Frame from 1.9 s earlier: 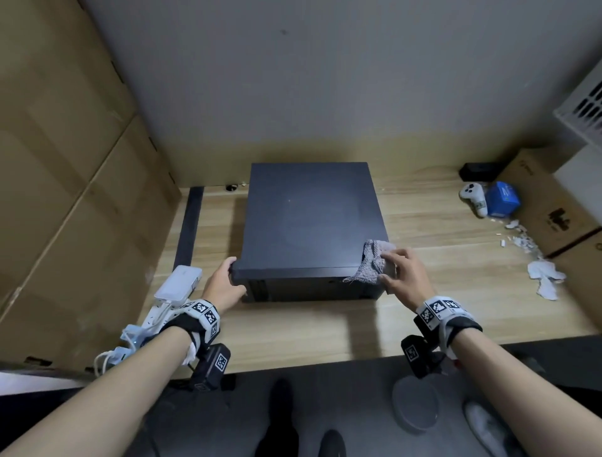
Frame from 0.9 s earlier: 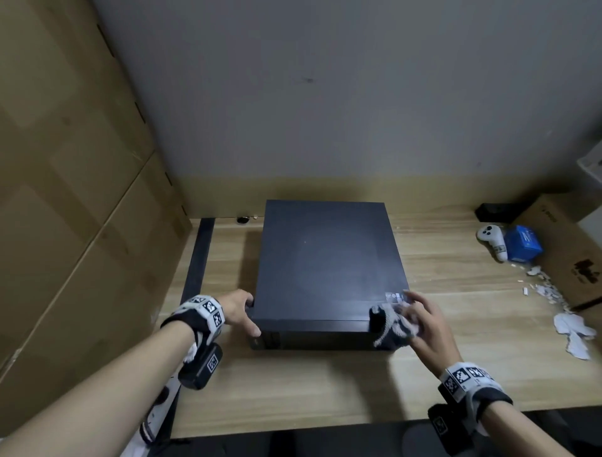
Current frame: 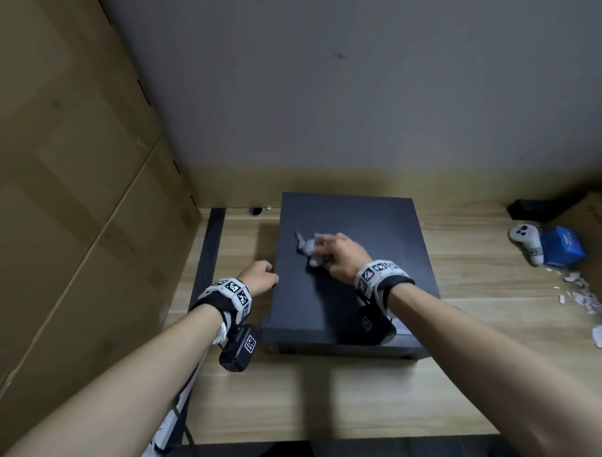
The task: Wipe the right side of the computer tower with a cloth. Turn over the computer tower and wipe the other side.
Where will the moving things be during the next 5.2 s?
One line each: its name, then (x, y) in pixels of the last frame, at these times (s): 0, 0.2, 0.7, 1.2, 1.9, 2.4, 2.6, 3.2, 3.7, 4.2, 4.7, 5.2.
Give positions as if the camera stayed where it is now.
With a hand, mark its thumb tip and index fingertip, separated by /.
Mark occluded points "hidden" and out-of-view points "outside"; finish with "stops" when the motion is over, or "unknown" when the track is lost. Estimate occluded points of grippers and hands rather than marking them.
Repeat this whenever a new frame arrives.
black computer tower: (350, 273) (350, 273) (350, 273) (349, 275) (352, 276) (371, 301) (372, 270) (350, 212) (340, 198) (349, 193) stops
grey cleaning cloth: (311, 248) (303, 313) (407, 378) (422, 370) (427, 369) (483, 328) (494, 286) (458, 181) (453, 148) (369, 141) (272, 163) (402, 147)
left hand: (277, 280)/(273, 275) (268, 292)/(276, 294) (272, 326)/(268, 310) (277, 360)/(266, 334) (287, 357)/(275, 348) (283, 337)/(254, 341) (280, 289)/(266, 290) (267, 166)/(262, 187) (263, 148)/(256, 171) (261, 143)/(239, 139) (246, 142)/(253, 133) (249, 139)/(255, 134)
right hand: (326, 263)/(312, 262) (327, 327)/(308, 322) (422, 382)/(413, 380) (424, 368)/(427, 349) (429, 361)/(431, 358) (495, 321)/(497, 320) (512, 287)/(508, 282) (481, 172)/(476, 184) (479, 141)/(466, 147) (364, 156)/(370, 129) (280, 172)/(272, 157) (416, 147)/(404, 153)

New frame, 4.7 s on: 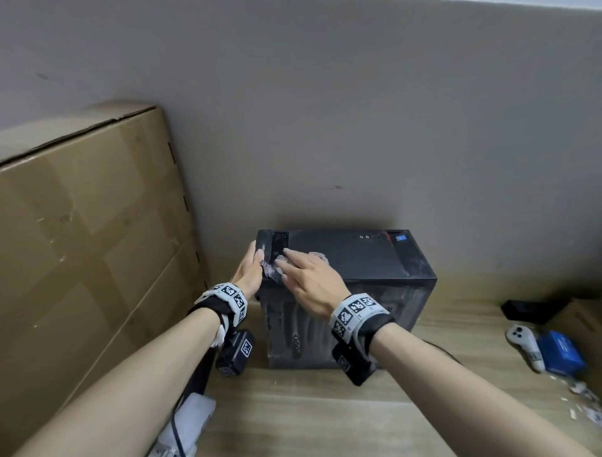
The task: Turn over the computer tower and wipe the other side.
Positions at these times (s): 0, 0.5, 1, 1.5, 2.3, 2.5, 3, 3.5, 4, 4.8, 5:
grey cleaning cloth: (279, 268) (387, 258) (298, 260) (310, 268) (281, 246) (282, 236) (276, 265) (281, 276) (274, 264) (276, 232) (297, 225)
left hand: (260, 248)/(266, 240) (262, 246)/(268, 240) (256, 247)/(265, 245) (304, 270)/(310, 242) (274, 242)/(281, 241) (275, 231)/(279, 230) (272, 260)/(269, 265) (276, 276)/(264, 276) (261, 257)/(262, 257) (257, 231)/(264, 225) (282, 225)/(283, 225)
right hand: (286, 276)/(280, 262) (397, 260)/(389, 263) (280, 285)/(269, 267) (327, 264)/(332, 244) (328, 266)/(331, 244) stops

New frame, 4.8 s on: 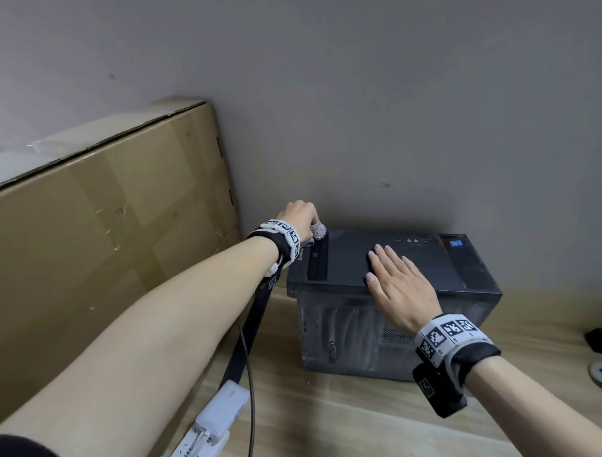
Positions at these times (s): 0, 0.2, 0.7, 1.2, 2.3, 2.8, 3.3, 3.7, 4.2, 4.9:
grey cleaning cloth: (317, 232) (339, 226) (348, 232) (307, 240) (400, 233) (447, 242) (465, 286) (476, 250) (462, 255) (479, 273)
left hand: (296, 230)/(304, 224) (323, 225)/(325, 225) (335, 232)/(333, 214) (307, 280)/(296, 268) (356, 271)/(341, 231) (409, 288)/(395, 236) (422, 311)/(419, 261) (423, 307)/(425, 260) (419, 303)/(423, 257) (381, 258)/(370, 233)
right hand: (373, 275)/(372, 250) (370, 274)/(371, 250) (366, 253)/(372, 229) (310, 253)/(309, 246) (395, 243)/(402, 247) (461, 256)/(463, 264) (496, 293)/(494, 301) (497, 250)/(500, 260) (481, 265)/(476, 273) (505, 274)/(486, 269)

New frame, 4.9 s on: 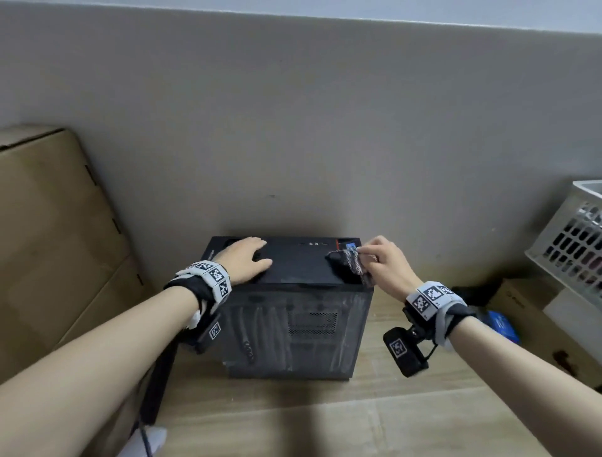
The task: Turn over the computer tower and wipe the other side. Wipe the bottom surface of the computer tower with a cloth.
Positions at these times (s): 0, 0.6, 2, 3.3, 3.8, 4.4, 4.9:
black computer tower: (292, 306) (292, 306) (284, 307) (308, 367) (304, 363) (306, 368) (305, 368)
grey cleaning cloth: (349, 259) (223, 276) (372, 313) (377, 304) (359, 311) (358, 312) (362, 282)
left hand: (271, 261)/(262, 240) (215, 270)/(202, 279) (218, 265)/(208, 280) (237, 276)/(232, 291) (245, 291)/(242, 298) (243, 291)/(242, 307) (260, 294)/(246, 294)
right hand: (365, 256)/(354, 255) (226, 287)/(225, 292) (353, 273)/(369, 290) (370, 276)/(373, 287) (352, 293)/(356, 298) (350, 289)/(353, 299) (353, 271)/(356, 262)

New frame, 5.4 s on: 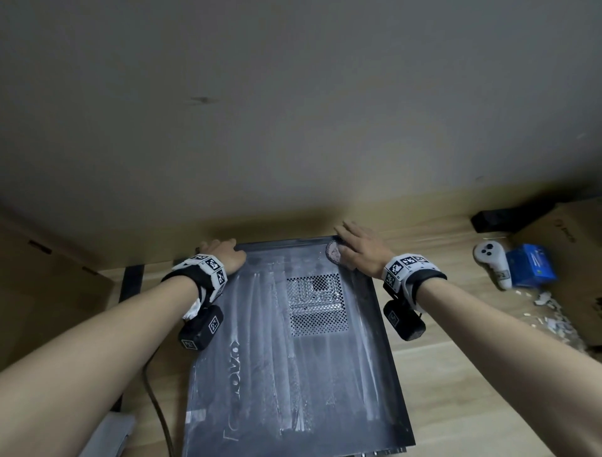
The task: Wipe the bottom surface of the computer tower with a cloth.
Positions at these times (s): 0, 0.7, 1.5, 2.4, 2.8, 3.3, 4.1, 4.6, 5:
grey cleaning cloth: (336, 252) (346, 272) (372, 366) (244, 456) (180, 446) (327, 452) (255, 442) (269, 406) (256, 408)
left hand: (240, 253)/(231, 243) (221, 285)/(204, 264) (202, 396)/(186, 389) outside outside outside outside (193, 423)/(190, 435) (189, 409)/(196, 408)
right hand: (339, 248)/(338, 226) (344, 276)/(347, 248) (369, 381)/(371, 341) outside/(244, 445) outside/(177, 450) outside/(327, 416) (267, 453)/(252, 405) (256, 433)/(266, 385) (252, 430)/(261, 372)

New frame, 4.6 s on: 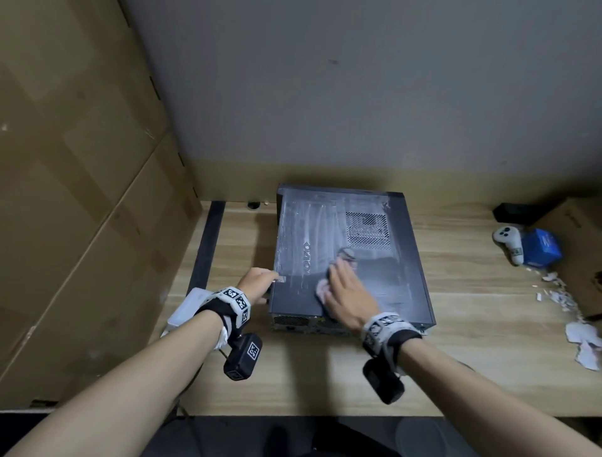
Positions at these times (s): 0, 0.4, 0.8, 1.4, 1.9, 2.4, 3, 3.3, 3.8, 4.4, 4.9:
grey cleaning cloth: (334, 276) (325, 277) (402, 287) (278, 291) (276, 260) (283, 294) (282, 229) (286, 248) (304, 281) (298, 221) (304, 268)
left hand: (280, 278)/(279, 283) (277, 271)/(279, 275) (287, 271)/(285, 278) (259, 286)/(264, 289) (270, 289)/(272, 285) (265, 291)/(273, 288) (279, 279)/(270, 274) (282, 291)/(274, 285) (289, 257)/(286, 265) (285, 250)/(284, 255) (285, 250)/(283, 251)
right hand: (326, 287)/(331, 267) (324, 284)/(328, 259) (397, 289)/(408, 268) (286, 313)/(274, 290) (274, 259)/(271, 234) (289, 312)/(286, 285) (281, 231)/(282, 209) (286, 254)/(287, 230) (306, 294)/(307, 270) (297, 222)/(300, 202) (305, 277)/(304, 252)

